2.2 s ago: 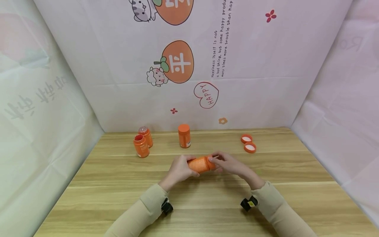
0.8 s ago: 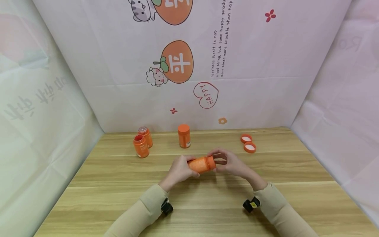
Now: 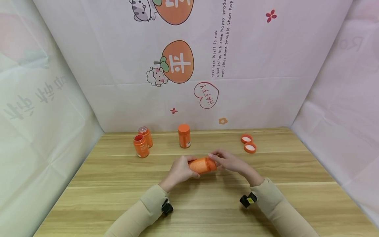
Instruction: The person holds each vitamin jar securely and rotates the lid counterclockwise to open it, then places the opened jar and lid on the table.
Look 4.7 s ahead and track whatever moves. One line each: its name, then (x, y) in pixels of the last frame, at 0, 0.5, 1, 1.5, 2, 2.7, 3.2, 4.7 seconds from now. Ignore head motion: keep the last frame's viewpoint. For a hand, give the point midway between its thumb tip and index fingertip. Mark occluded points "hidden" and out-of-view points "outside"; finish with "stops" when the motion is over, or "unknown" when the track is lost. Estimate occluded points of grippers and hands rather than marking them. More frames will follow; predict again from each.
orange vitamin jar: (200, 165) (200, 166) (200, 166) (200, 165) (200, 166) (201, 165) (199, 164) (192, 161)
orange jar lid: (212, 164) (212, 164) (212, 164) (212, 162) (214, 163) (216, 161) (216, 160) (221, 158)
left hand: (203, 169) (203, 168) (203, 168) (203, 169) (204, 169) (204, 169) (202, 168) (196, 165)
right hand: (213, 157) (213, 160) (213, 160) (212, 162) (214, 163) (216, 162) (217, 160) (223, 159)

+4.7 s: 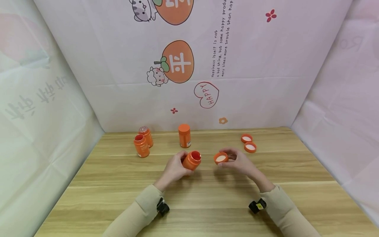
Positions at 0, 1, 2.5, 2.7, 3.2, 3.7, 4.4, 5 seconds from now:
orange vitamin jar: (192, 161) (182, 158) (167, 156) (165, 155) (159, 155) (155, 155) (147, 155) (142, 156)
orange jar lid: (221, 158) (228, 159) (243, 158) (245, 157) (247, 157) (251, 157) stops
left hand: (196, 165) (187, 163) (172, 158) (170, 158) (164, 156) (159, 156) (152, 157) (148, 158)
right hand: (223, 158) (230, 159) (245, 157) (247, 157) (249, 157) (253, 157) (256, 157) (257, 157)

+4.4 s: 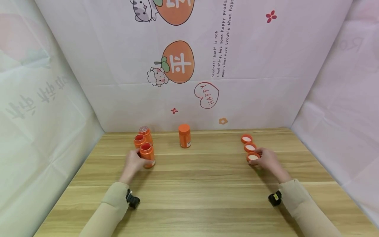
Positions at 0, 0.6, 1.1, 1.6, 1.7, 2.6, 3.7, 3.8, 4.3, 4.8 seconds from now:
orange vitamin jar: (147, 155) (142, 156) (140, 156) stops
left hand: (152, 157) (148, 158) (145, 158) (143, 158) (142, 158) (141, 158) (140, 160) (140, 161) (139, 163) (141, 167)
right hand: (256, 157) (257, 158) (258, 158) (258, 158) (258, 158) (258, 157) (261, 159) (262, 159) (265, 162) (264, 167)

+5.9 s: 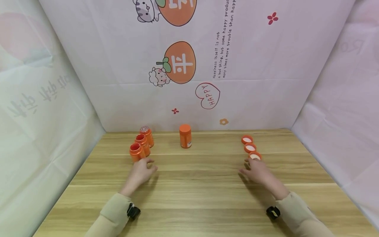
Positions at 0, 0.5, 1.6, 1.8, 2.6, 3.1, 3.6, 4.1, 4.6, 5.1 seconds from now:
orange jar lid: (185, 128) (185, 128) (185, 128) (185, 128) (185, 128) (185, 129) (186, 129) (186, 131) (188, 133) (191, 136)
left hand: (159, 164) (168, 160) (183, 148) (184, 146) (187, 139) (190, 138) (190, 138) (191, 141) (191, 145) (192, 147)
right hand: (246, 165) (238, 160) (231, 151) (230, 150) (230, 150) (229, 150) (229, 150) (229, 150) (228, 150) (225, 151)

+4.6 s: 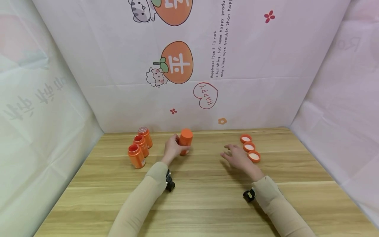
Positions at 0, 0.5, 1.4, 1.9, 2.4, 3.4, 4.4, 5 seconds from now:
orange vitamin jar: (185, 144) (187, 146) (188, 148) (190, 151) (192, 155) (195, 162) (197, 166) (197, 166)
orange jar lid: (187, 134) (190, 137) (195, 141) (199, 146) (202, 151) (207, 158) (209, 161) (209, 161)
left hand: (189, 145) (190, 147) (192, 151) (195, 155) (197, 158) (201, 165) (203, 169) (204, 168)
right hand: (226, 150) (224, 151) (218, 151) (216, 151) (214, 150) (207, 153) (207, 157) (207, 158)

